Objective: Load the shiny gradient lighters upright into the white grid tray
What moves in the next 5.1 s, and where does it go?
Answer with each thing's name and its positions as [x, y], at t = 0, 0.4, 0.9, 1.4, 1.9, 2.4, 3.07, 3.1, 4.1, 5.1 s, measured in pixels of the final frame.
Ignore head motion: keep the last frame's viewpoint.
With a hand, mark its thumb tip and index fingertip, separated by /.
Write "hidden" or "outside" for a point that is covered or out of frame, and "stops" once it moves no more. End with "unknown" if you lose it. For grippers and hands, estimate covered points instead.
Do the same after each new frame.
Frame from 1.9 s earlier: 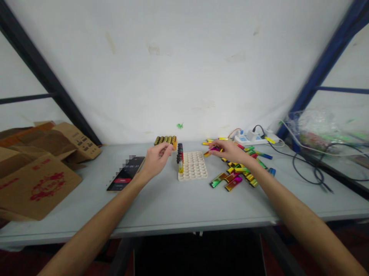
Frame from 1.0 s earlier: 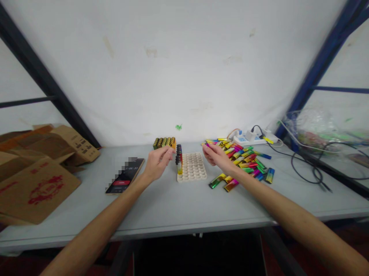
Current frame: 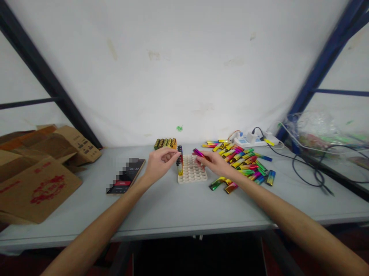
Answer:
magenta-gold gradient lighter: [199, 155] [194, 162] [183, 165] [180, 172] [180, 171] [179, 171] [179, 171] [179, 171] [179, 171] hidden
green-gold gradient lighter: [217, 183] [217, 183] [217, 183] [217, 183] [217, 183] [217, 183] [203, 153] [204, 156] [202, 157] [178, 171]
left hand: [180, 154]/[179, 155] [189, 163]/[188, 159] [182, 159]/[181, 158] [182, 168]/[181, 166] [182, 169]/[183, 165] [175, 153]/[174, 155] [172, 150]/[172, 154] [172, 150]/[172, 154] [177, 153]/[177, 156] [181, 167]/[178, 164]
right hand: [197, 159]/[196, 164] [195, 165]/[200, 174] [197, 157]/[197, 164] [200, 157]/[205, 166] [210, 150]/[211, 154] [218, 186]/[213, 178] [202, 154]/[202, 158] [203, 152]/[203, 159] [200, 150]/[193, 156] [195, 170]/[195, 166]

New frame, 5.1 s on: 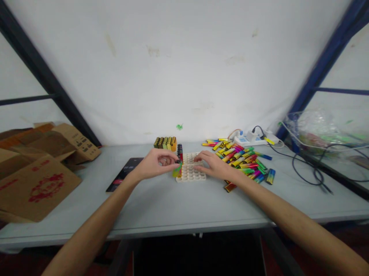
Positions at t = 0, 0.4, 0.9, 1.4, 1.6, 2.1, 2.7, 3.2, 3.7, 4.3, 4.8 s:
left hand: [181, 165]/[178, 163] [180, 170]/[177, 167] [179, 174]/[175, 170] [178, 157]/[175, 157] [175, 150]/[173, 152] [176, 152]/[175, 154] [177, 158]/[177, 157] stops
right hand: [195, 169]/[195, 164] [194, 170]/[193, 168] [196, 164]/[197, 165] [197, 184]/[190, 165] [196, 183]/[190, 165] [198, 182]/[190, 163] [197, 181]/[191, 168] [198, 181]/[192, 168] [197, 180]/[192, 167] [197, 171]/[193, 162] [214, 153]/[211, 153]

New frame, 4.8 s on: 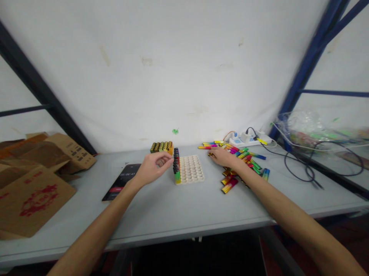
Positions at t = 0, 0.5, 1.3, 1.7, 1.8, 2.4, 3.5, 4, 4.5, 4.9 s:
gold gradient lighter: hidden hidden [204, 154] [202, 153] [203, 150] [208, 151] [189, 151] [181, 153] stops
left hand: [174, 161]/[172, 162] [173, 161]/[172, 162] [173, 161]/[172, 163] [172, 159]/[171, 162] [172, 159]/[171, 162] [172, 159]/[171, 162] [170, 154]/[173, 148] [172, 155]/[175, 148] stops
right hand: [210, 155]/[208, 155] [202, 152]/[204, 152] [201, 151]/[204, 152] [201, 149]/[203, 158] [201, 148]/[206, 158] [203, 148]/[209, 158] [187, 153]/[190, 155] [182, 156]/[184, 156] [192, 150]/[190, 149] [206, 149]/[206, 149]

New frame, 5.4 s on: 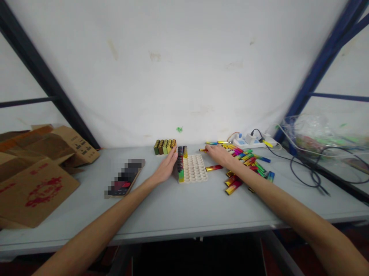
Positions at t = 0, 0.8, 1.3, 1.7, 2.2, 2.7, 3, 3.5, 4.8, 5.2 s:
red-gold gradient lighter: [205, 150] [203, 153] [202, 152] [207, 151] [206, 158] [208, 154] [208, 155] [202, 153] [185, 153] [185, 153]
left hand: [177, 153]/[177, 146] [177, 152]/[178, 146] [178, 153]/[180, 146] [178, 154]/[179, 147] [176, 156]/[179, 153] [178, 166]/[183, 155] [176, 166]/[183, 160] stops
right hand: [209, 151]/[208, 151] [205, 153]/[200, 150] [209, 153]/[204, 153] [209, 147]/[208, 145] [202, 152]/[197, 153] [199, 152]/[207, 161] [202, 155]/[209, 161] [198, 155]/[198, 158] [187, 160]/[192, 161] [211, 150]/[211, 150]

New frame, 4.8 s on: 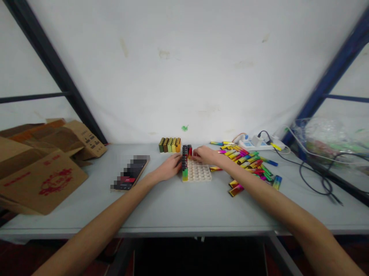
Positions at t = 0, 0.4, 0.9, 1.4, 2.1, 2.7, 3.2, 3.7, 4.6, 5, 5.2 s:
magenta-gold gradient lighter: hidden [218, 151] [211, 150] [212, 146] [212, 150] [214, 152] [203, 159] [193, 153] [190, 154] stops
right hand: [191, 158]/[196, 160] [216, 150]/[216, 150] [216, 151]/[215, 151] [213, 145]/[213, 142] [211, 146]/[210, 150] [208, 151]/[214, 159] [200, 155]/[199, 157] [195, 150]/[195, 152] [200, 151]/[202, 154] [219, 146]/[219, 143] [219, 149]/[217, 147]

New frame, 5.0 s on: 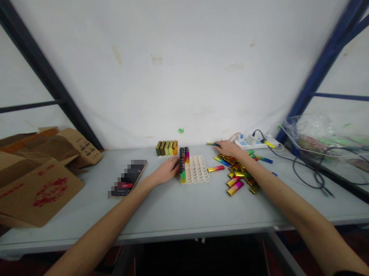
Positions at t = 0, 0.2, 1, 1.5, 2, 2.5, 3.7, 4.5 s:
blue-gold gradient lighter: [213, 144] [212, 147] [205, 153] [210, 152] [211, 155] [209, 157] [189, 157] [187, 158]
right hand: [215, 147]/[215, 144] [215, 150]/[214, 148] [210, 155]/[209, 152] [208, 148]/[209, 152] [203, 151]/[210, 161] [201, 155]/[208, 162] [187, 158]/[190, 159] [215, 149]/[212, 149]

